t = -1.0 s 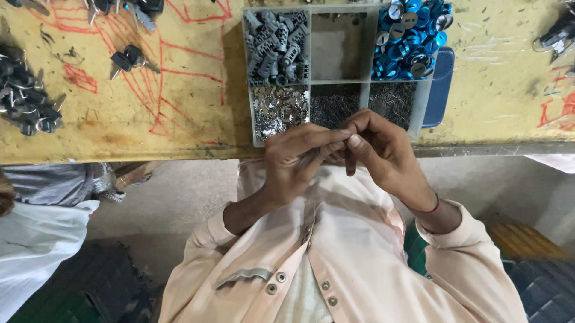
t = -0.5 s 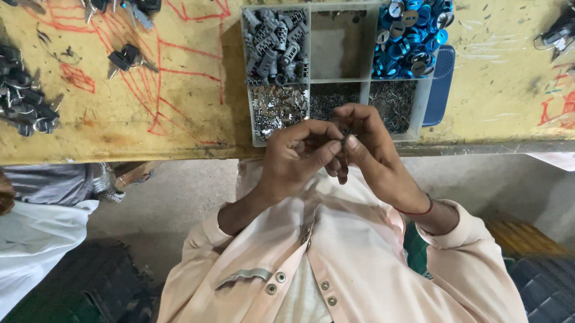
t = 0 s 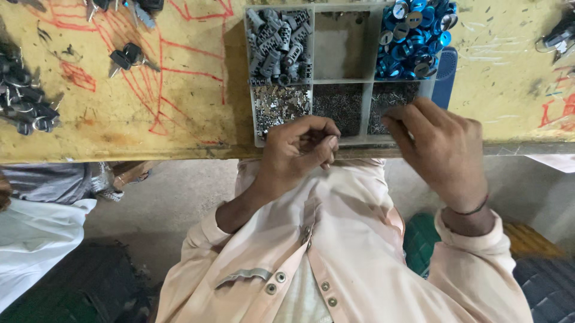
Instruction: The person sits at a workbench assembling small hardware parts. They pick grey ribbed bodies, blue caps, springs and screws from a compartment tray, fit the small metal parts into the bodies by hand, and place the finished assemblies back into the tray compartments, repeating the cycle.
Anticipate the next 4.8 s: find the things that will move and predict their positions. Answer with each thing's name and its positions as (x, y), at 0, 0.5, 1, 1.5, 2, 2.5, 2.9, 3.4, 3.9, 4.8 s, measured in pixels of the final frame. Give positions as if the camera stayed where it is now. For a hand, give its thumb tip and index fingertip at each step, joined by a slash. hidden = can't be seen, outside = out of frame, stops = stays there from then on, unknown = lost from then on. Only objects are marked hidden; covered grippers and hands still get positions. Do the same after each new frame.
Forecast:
grey ribbed lock body: hidden hidden hidden hidden (322, 72) (347, 126) (346, 142) (345, 144) (339, 151) (337, 149)
tiny metal spring: hidden (356, 146) (348, 155) (335, 161) (333, 158) (331, 155) hidden hidden hidden hidden
left hand: (333, 142)/(338, 134) (341, 146)/(342, 140) (338, 154)/(341, 147) (325, 160)/(332, 155) (322, 162)/(327, 157) (323, 157)/(328, 152) (329, 157)/(332, 150) (334, 153)/(332, 150) (332, 157)/(327, 153) (331, 149)/(323, 152)
right hand: (377, 126)/(385, 121) (361, 147)/(366, 140) (355, 156)/(355, 153) (345, 165)/(347, 141) (334, 71)/(339, 61) (361, 128)/(345, 109) (365, 144)/(343, 122) (356, 144)/(343, 133) (366, 155)/(338, 143) (354, 152)/(343, 140)

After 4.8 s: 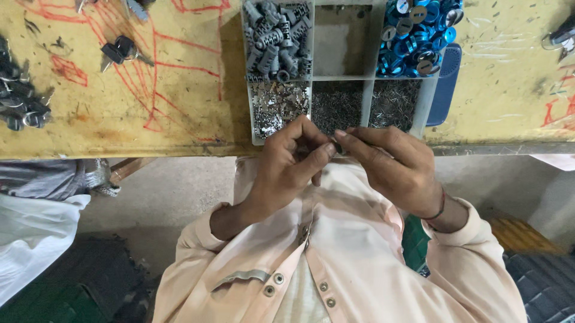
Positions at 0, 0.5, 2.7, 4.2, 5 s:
grey ribbed lock body: (337, 147) hidden (318, 132) hidden hidden
round blue cap: hidden hidden (331, 131) (348, 144) (351, 146)
left hand: (331, 148)/(323, 150) (348, 164)/(343, 143) (336, 140)/(339, 124) (329, 152)/(347, 126) (333, 155)/(347, 133)
right hand: (354, 151)/(344, 138) (356, 146)/(355, 126) (544, 23)/(556, 12) (376, 138)/(367, 105) (363, 155)/(357, 112)

